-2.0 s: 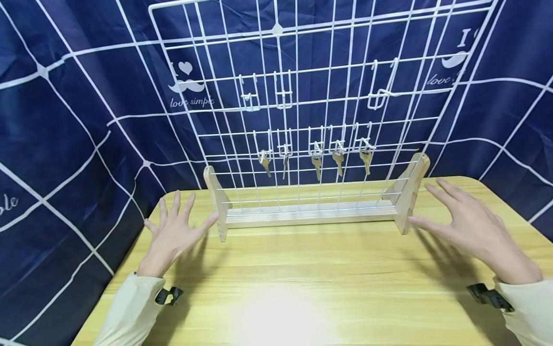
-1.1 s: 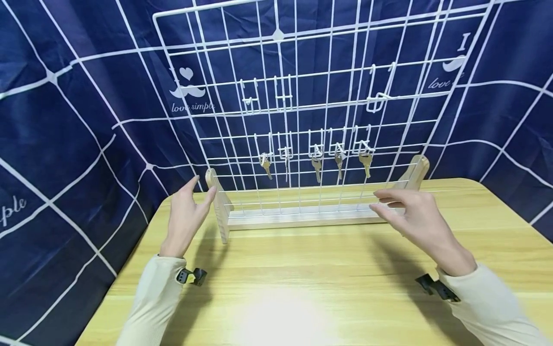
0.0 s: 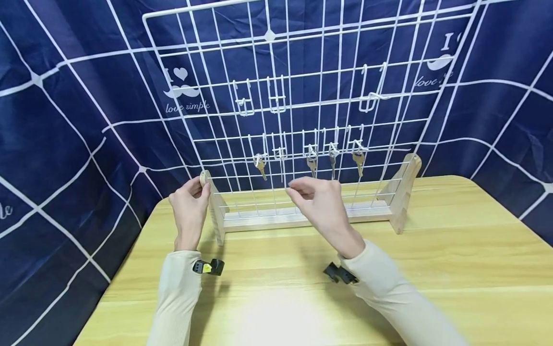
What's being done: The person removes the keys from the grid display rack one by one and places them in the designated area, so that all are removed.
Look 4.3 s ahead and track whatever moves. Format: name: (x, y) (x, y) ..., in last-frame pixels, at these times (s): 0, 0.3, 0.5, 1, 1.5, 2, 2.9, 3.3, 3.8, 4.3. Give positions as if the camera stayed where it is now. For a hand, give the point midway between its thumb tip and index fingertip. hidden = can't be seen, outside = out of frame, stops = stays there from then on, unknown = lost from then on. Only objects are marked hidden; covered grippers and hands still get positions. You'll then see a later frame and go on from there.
small metal key: (261, 166) (261, 166) (261, 166) (261, 165) (259, 170) (256, 172) (254, 174) (257, 176) (261, 194) (264, 217)
right hand: (296, 188) (280, 184) (274, 179) (269, 165) (268, 164) (268, 168) (267, 172) (270, 174) (273, 192) (275, 214)

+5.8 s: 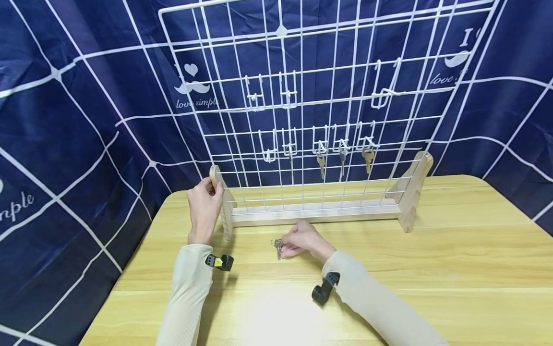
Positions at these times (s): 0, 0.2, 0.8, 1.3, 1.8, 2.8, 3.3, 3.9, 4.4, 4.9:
right hand: (290, 245) (290, 248) (293, 250) (290, 263) (288, 269) (299, 171) (299, 159) (297, 154) (300, 159) (304, 159)

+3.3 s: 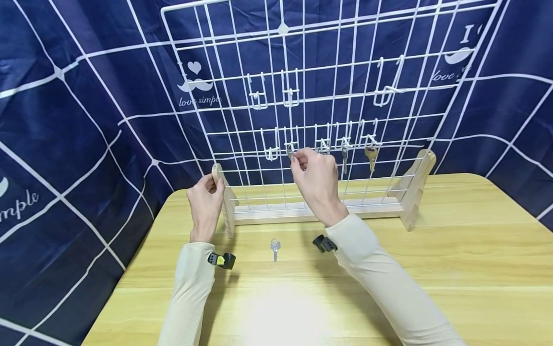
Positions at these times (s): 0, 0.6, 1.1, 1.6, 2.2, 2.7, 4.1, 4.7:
small metal key: (291, 154) (289, 155) (290, 158) (293, 159) (298, 171) (296, 203) (290, 248) (287, 249)
right hand: (301, 157) (299, 153) (302, 157) (306, 157) (310, 169) (306, 201) (299, 245) (302, 250)

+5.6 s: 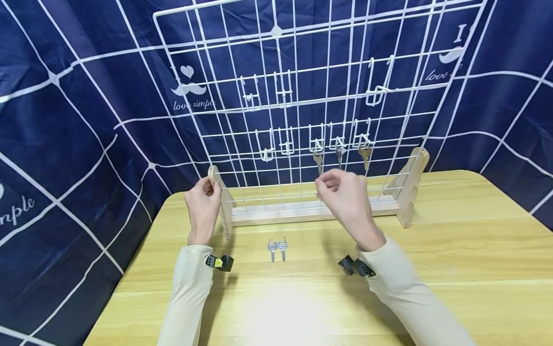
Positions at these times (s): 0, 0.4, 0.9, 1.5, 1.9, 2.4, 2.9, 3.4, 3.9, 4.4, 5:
small metal key: (318, 161) (319, 162) (318, 161) (317, 165) (317, 166) (321, 166) (314, 195) (308, 213) (303, 235) (295, 241) (293, 248)
right hand: (324, 184) (333, 160) (329, 158) (326, 155) (329, 158) (332, 154) (324, 188) (317, 209) (311, 230) (304, 240) (304, 246)

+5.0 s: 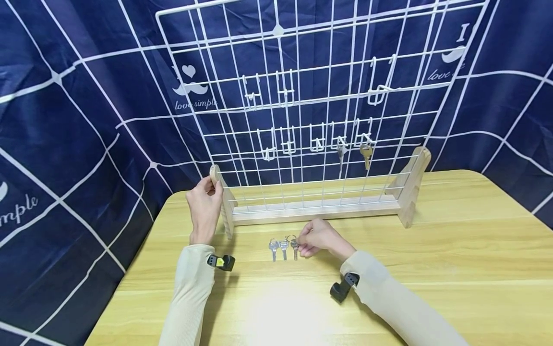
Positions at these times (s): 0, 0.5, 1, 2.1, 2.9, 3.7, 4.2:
right hand: (305, 245) (306, 251) (309, 250) (350, 151) (351, 148) (357, 150) (360, 155)

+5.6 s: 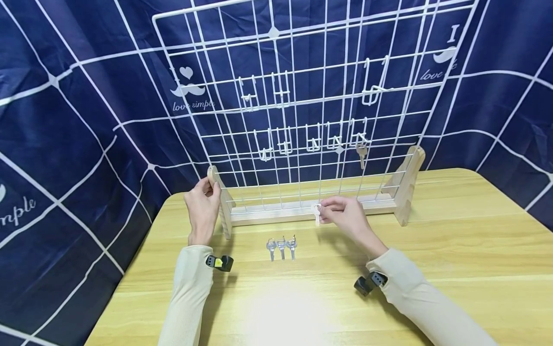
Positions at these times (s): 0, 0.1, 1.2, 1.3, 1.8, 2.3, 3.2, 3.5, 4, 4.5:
small metal key: (317, 213) (317, 214) (308, 239) (306, 243) (307, 246) stops
right hand: (329, 209) (329, 210) (317, 237) (317, 240) (315, 243) (313, 244) (327, 240) (336, 236) (370, 177) (373, 146)

